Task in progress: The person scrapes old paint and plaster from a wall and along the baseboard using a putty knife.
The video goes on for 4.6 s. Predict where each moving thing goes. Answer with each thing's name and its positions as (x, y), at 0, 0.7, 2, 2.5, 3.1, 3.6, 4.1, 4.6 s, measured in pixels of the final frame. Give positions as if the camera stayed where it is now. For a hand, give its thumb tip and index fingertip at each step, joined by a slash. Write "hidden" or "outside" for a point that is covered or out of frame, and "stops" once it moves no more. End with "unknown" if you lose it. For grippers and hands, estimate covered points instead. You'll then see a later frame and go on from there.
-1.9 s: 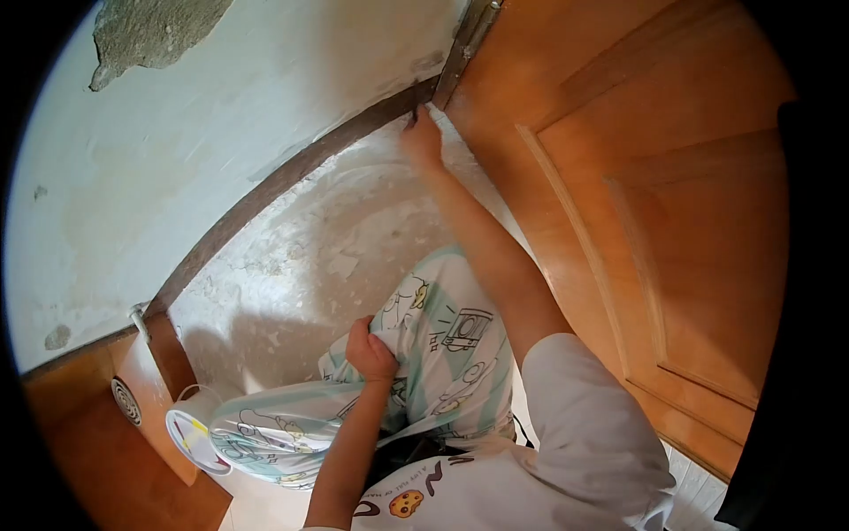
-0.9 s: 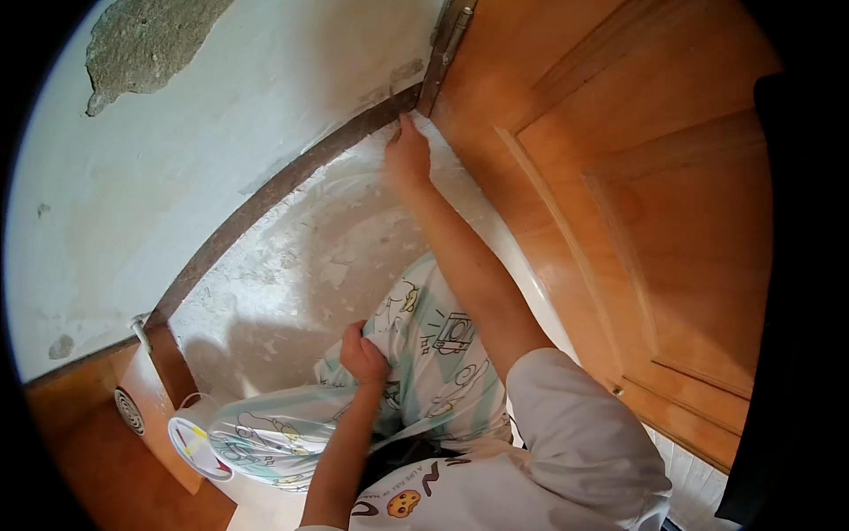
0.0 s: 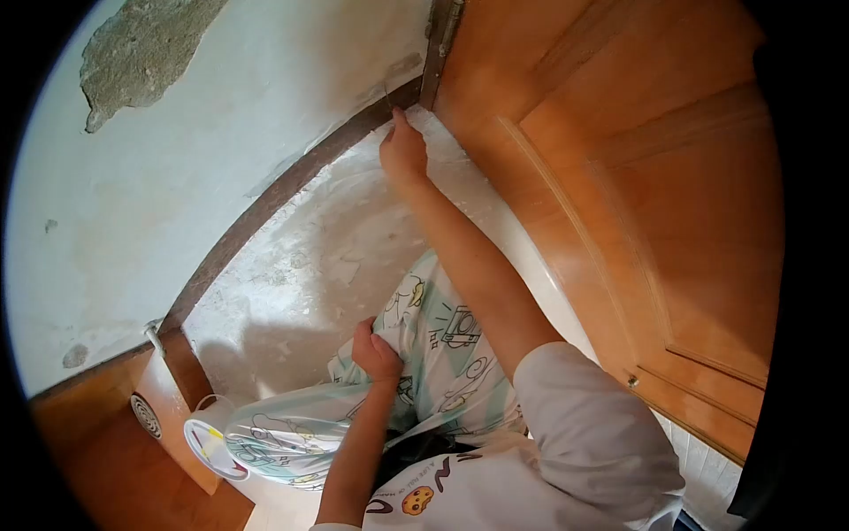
putty knife with blue handle: (393, 109) (380, 123) (381, 118) (369, 119) (364, 121) (354, 139) (342, 157) (374, 114)
right hand: (388, 135)/(393, 109) (387, 149)/(385, 125) (377, 146)/(387, 117) (368, 154)/(370, 125) (363, 155)/(369, 125) (357, 170)/(358, 145) (346, 174)/(349, 165) (383, 120)/(391, 113)

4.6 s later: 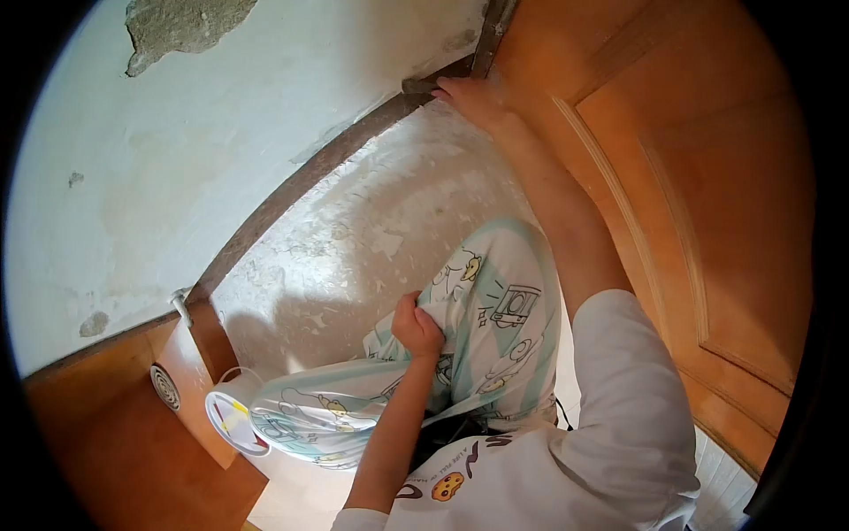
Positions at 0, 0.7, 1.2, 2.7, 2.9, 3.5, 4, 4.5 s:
putty knife with blue handle: (427, 88) (429, 95) (430, 97) (442, 141) (421, 156) (418, 77) (401, 78) (400, 81)
right hand: (437, 94)/(444, 87) (436, 102)/(448, 101) (430, 105)/(444, 105) (435, 135)/(430, 144) (423, 149)/(416, 154) (435, 83)/(435, 78) (430, 76)/(431, 75) (428, 81)/(426, 77)

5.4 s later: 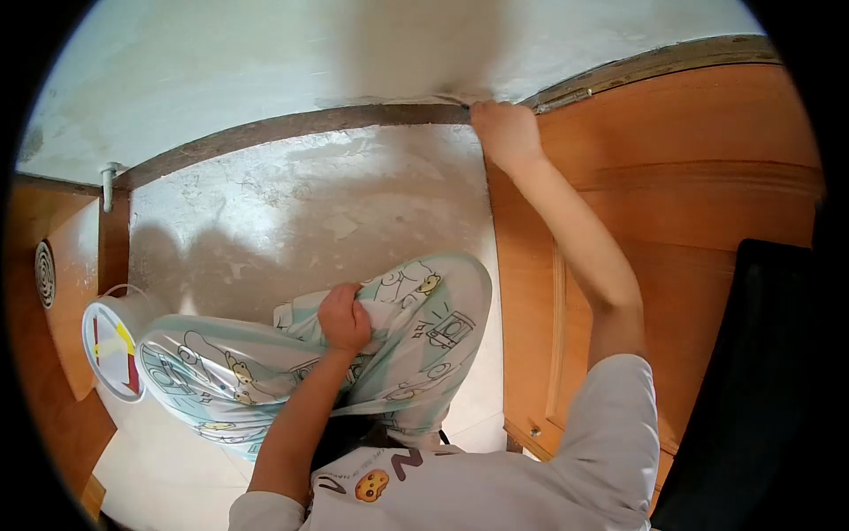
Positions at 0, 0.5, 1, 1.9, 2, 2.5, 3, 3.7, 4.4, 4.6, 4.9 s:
putty knife with blue handle: (466, 105) (455, 102) (468, 99) (558, 135) (543, 105) (568, 81) (509, 78) (640, 98) hidden hidden hidden
left hand: (359, 302)/(361, 286) (357, 302)/(359, 287) (359, 303)/(361, 290) (359, 302)/(361, 289) (359, 304)/(362, 290) (358, 302)/(361, 289) (356, 302)/(358, 289) (358, 304)/(362, 290) (356, 311)/(350, 301) (364, 314)/(358, 300) (362, 310)/(357, 295)
right hand: (487, 119)/(486, 119) (478, 116)/(477, 112) (489, 111)/(489, 108) (571, 159)/(571, 155) (551, 119)/(555, 125) (588, 100)/(584, 101) (540, 79)/(537, 79) (658, 109)/(672, 102) unknown

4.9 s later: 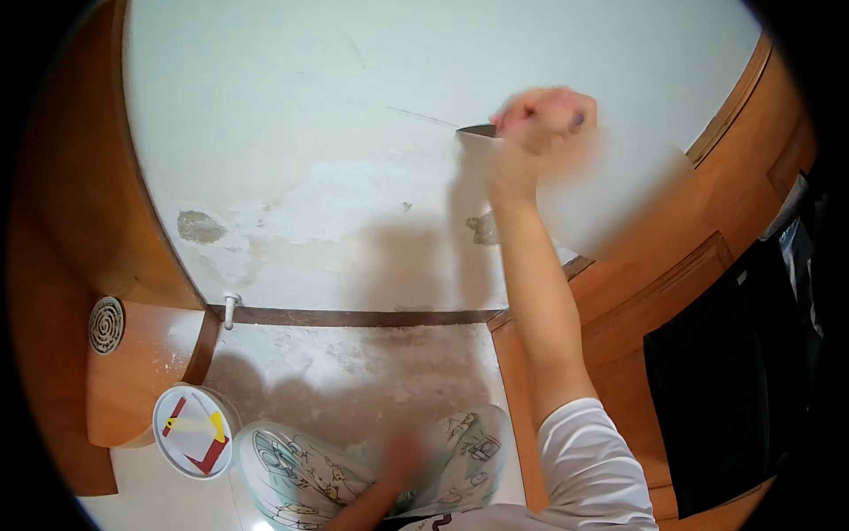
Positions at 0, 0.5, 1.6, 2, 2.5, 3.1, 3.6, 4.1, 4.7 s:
putty knife with blue handle: (496, 130) (556, 144) (543, 191) (591, 194) (563, 191) (561, 194) (598, 195) (591, 197) (578, 195)
right hand: (574, 98)/(552, 122) (640, 137)/(587, 125) (593, 157)/(572, 174) (660, 203)/(630, 214) (629, 187)/(604, 188) (619, 190)/(594, 194) (654, 198)/(620, 198) (628, 187)/(606, 195) (606, 173)/(594, 188)

